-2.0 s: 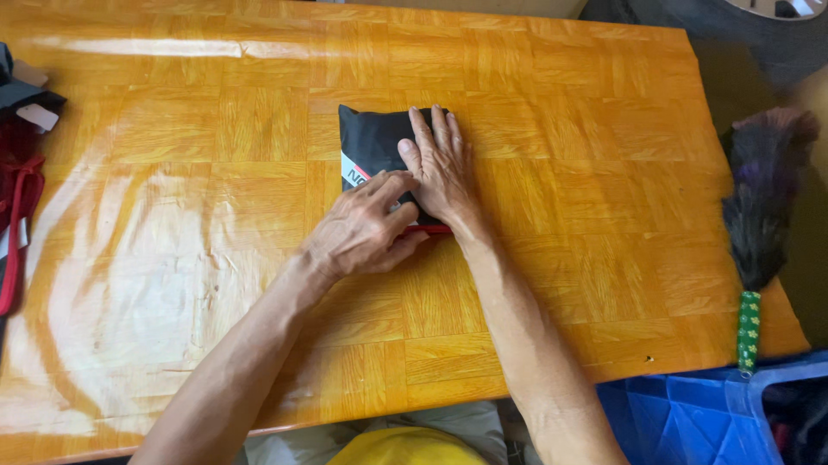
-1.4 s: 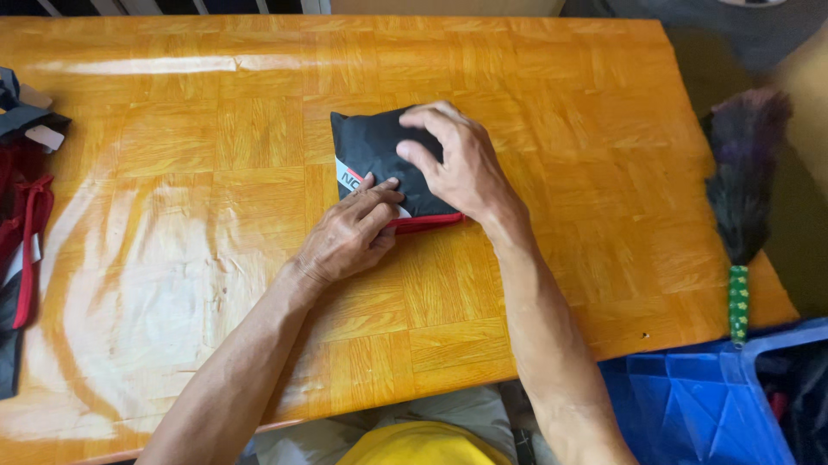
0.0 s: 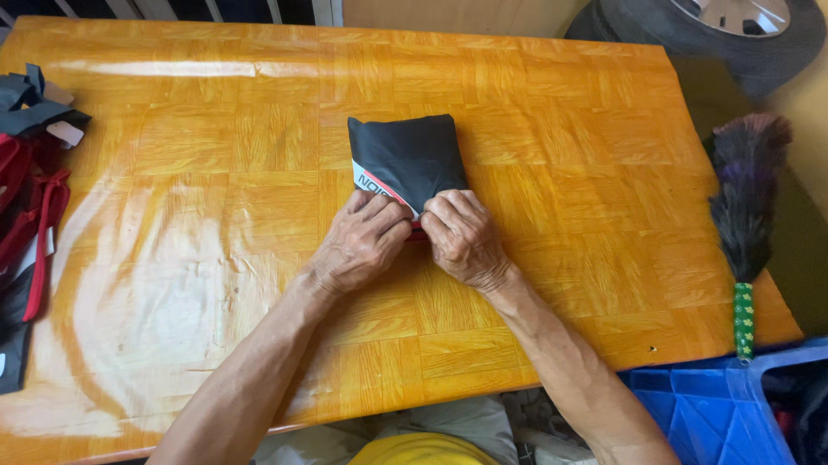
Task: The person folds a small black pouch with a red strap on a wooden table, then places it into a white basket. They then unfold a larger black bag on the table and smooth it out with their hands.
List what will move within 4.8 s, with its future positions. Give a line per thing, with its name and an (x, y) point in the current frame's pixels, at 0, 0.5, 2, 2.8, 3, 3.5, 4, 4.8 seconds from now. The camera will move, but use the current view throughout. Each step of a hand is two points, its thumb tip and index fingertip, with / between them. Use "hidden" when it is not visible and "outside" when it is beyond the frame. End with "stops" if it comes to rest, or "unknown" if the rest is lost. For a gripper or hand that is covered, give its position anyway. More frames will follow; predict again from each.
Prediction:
small black pouch with red zipper: (408, 174) (409, 176) (407, 175) (425, 197) (424, 194) (429, 185) stops
left hand: (407, 233)/(403, 242) (420, 220)/(405, 160) (378, 157)/(341, 143) (425, 212)/(423, 167) (426, 213)/(420, 164) (414, 226)/(359, 159) (418, 234)/(375, 166) (416, 235)/(370, 167)
right hand: (426, 221)/(429, 233) (422, 171)/(430, 139) (425, 158)/(446, 135) (417, 176)/(421, 142) (414, 178)/(420, 139) (445, 155)/(462, 119) (385, 275)/(413, 268) (401, 264)/(416, 262)

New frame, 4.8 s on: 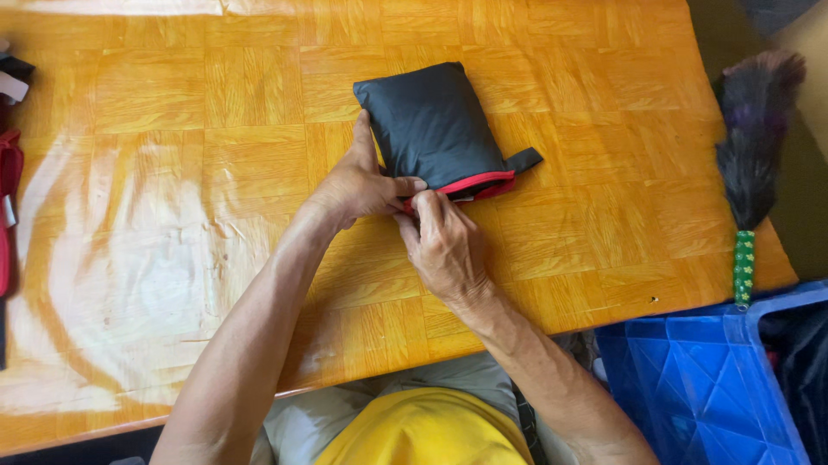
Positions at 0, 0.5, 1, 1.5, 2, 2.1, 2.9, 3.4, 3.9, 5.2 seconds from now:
small black pouch with red zipper: (432, 133) (432, 131) (433, 132) (438, 133) (438, 130) (439, 131) (441, 129) (442, 127) (440, 124) (421, 161)
left hand: (416, 190)/(362, 115) (421, 202)/(366, 124) (414, 206)/(373, 130) (417, 198)/(367, 131) (418, 204)/(373, 131) (416, 207)/(372, 139) (424, 198)/(384, 148) (425, 199)/(388, 150) (414, 197)/(380, 140) (387, 108)/(399, 98)
right hand: (401, 220)/(417, 217) (418, 217)/(420, 226) (418, 218)/(426, 231) (419, 212)/(423, 221) (434, 197)/(445, 192) (433, 198)/(445, 193) (421, 213)/(426, 217) (425, 213)/(429, 222) (424, 210)/(431, 218) (385, 87)/(375, 102)

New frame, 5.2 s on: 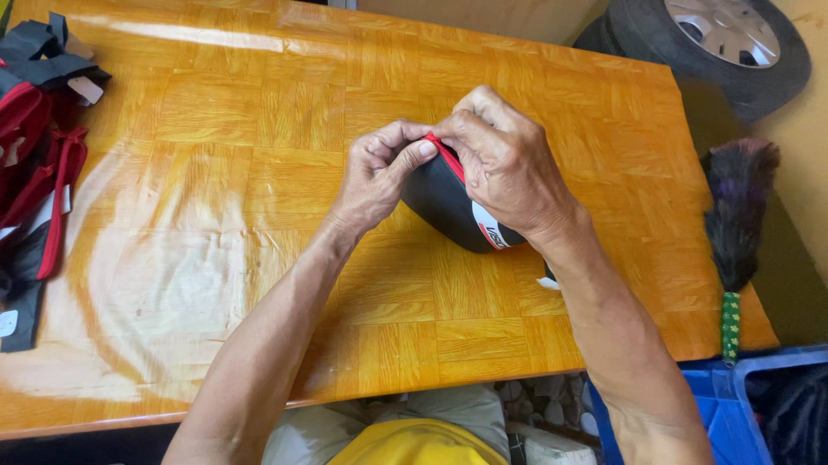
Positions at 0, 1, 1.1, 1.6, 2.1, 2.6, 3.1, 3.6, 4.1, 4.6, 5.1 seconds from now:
small black pouch with red zipper: (463, 196) (457, 194) (459, 192) (455, 188) (449, 185) (452, 180) (467, 188) (449, 186) (446, 193) stops
left hand: (437, 149)/(447, 142) (446, 167)/(440, 152) (448, 162)/(439, 154) (447, 166)/(433, 147) (441, 161)/(427, 145) (456, 161)/(429, 113) (458, 176)/(465, 183) (440, 180)/(408, 83) (437, 169)/(419, 104) (439, 170)/(422, 115) (437, 164)/(416, 148)
right hand: (445, 133)/(435, 143) (462, 208)/(477, 155) (468, 198)/(479, 160) (471, 206)/(484, 167) (485, 177)/(480, 166) (476, 175)/(481, 170) (474, 185)/(480, 188) (467, 185)/(479, 176) (471, 178)/(478, 159) (459, 147)/(450, 126) (458, 141)/(435, 150)

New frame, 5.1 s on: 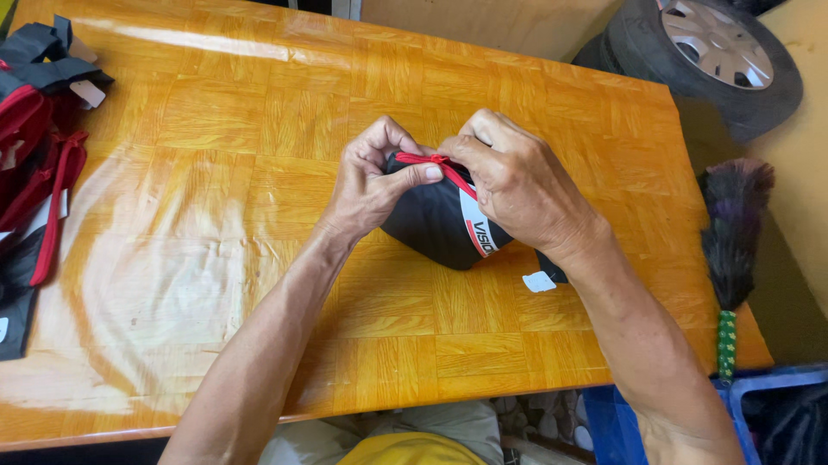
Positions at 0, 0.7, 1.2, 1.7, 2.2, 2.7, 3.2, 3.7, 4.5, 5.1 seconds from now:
small black pouch with red zipper: (449, 212) (446, 211) (448, 227) (441, 229) (437, 227) (444, 229) (442, 227) (447, 227) (447, 226) (437, 228)
left hand: (441, 178)/(421, 162) (441, 171)/(420, 162) (452, 241)/(458, 150) (455, 226)/(459, 167) (456, 220)/(458, 162) (461, 219)/(462, 169) (453, 215)/(453, 187) (436, 207)/(451, 184) (461, 210)/(469, 196) (463, 216)/(464, 204)
right hand: (464, 158)/(440, 166) (463, 216)/(483, 190) (454, 233)/(471, 225) (469, 219)/(473, 214) (454, 210)/(449, 197) (476, 177)/(482, 202) (508, 179)/(501, 207) (482, 235)/(495, 209) (479, 203)/(475, 197) (502, 188)/(486, 201)

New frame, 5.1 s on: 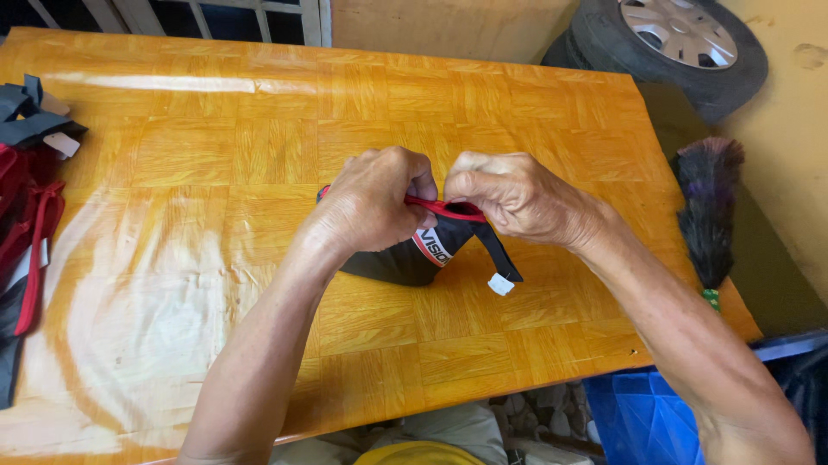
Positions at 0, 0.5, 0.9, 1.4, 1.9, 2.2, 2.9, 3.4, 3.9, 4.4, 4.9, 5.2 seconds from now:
small black pouch with red zipper: (401, 242) (405, 240) (396, 233) (411, 260) (419, 280) (411, 253) (404, 248) (407, 245) (403, 255) (398, 243) (387, 230) (391, 239)
left hand: (427, 227)/(427, 215) (445, 223)/(450, 218) (462, 214)/(465, 220) (489, 279)/(488, 270) (404, 214)/(342, 198) (406, 206)/(362, 191) (396, 223)/(393, 194) (406, 226)/(343, 169) (400, 217)/(381, 205) (403, 214)/(332, 182) (376, 213)/(340, 212) (383, 200)/(334, 149)
right hand: (457, 197)/(442, 211) (484, 202)/(468, 205) (499, 209)/(487, 213) (515, 225)/(468, 240) (444, 223)/(465, 209) (421, 204)/(451, 173) (393, 202)/(434, 155) (396, 208)/(413, 204) (401, 214)/(397, 206) (402, 202)/(414, 196) (383, 234)/(425, 201) (393, 203)/(446, 151)

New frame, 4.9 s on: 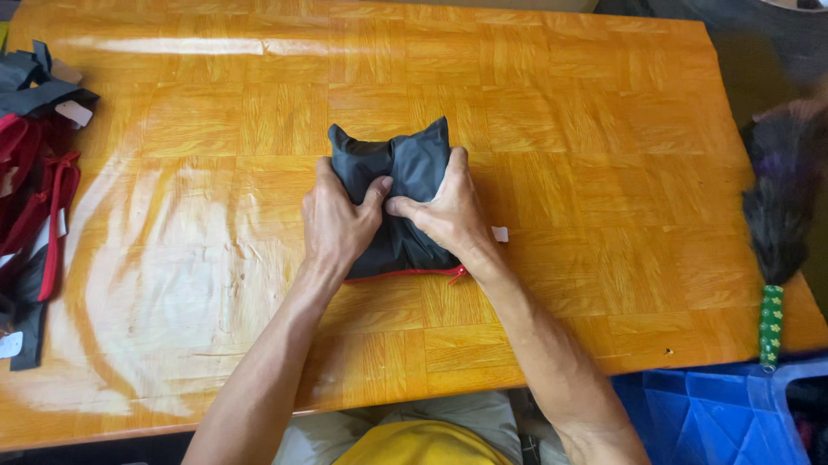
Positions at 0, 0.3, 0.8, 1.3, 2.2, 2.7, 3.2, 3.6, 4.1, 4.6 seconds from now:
small black pouch with red zipper: (396, 207) (396, 218) (392, 217) (387, 217) (401, 218) (415, 229) (421, 231) (419, 221) (417, 216) (412, 220)
left hand: (383, 188)/(347, 186) (388, 175)/(333, 118) (393, 190)/(369, 165) (393, 197)/(381, 155) (400, 188)/(330, 157) (331, 141)/(381, 169) (405, 189)/(389, 189) (384, 193)/(320, 134) (444, 222)/(402, 171) (448, 258)/(399, 174)
right hand: (390, 212)/(438, 175) (398, 179)/(460, 118) (374, 198)/(394, 163) (373, 204)/(406, 157) (412, 183)/(467, 152) (393, 208)/(384, 175) (441, 159)/(447, 188) (442, 153)/(480, 121) (413, 190)/(421, 155) (408, 194)/(417, 159)

